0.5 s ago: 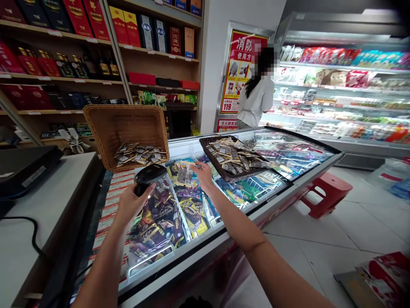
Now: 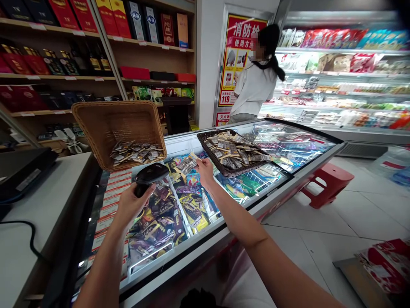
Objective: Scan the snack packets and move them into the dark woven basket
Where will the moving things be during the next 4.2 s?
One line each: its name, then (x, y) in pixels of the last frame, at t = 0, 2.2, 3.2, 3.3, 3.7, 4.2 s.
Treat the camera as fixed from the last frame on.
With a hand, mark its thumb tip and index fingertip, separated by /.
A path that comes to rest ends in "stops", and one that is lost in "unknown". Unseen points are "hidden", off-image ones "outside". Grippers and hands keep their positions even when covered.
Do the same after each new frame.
black handheld barcode scanner: (150, 175) (116, 176) (127, 174) (132, 173) (135, 173) (156, 178)
small snack packet: hidden (152, 154) (176, 157) (186, 162) (191, 162) (194, 167)
left hand: (157, 187)/(146, 195) (126, 181)/(126, 192) (136, 180)/(133, 189) (139, 180)/(136, 188) (145, 179)/(139, 189) (163, 189)/(152, 196)
right hand: (196, 158)/(200, 162) (151, 155)/(153, 151) (171, 158)/(171, 156) (178, 162)/(181, 162) (186, 164)/(195, 166) (190, 160)/(195, 161)

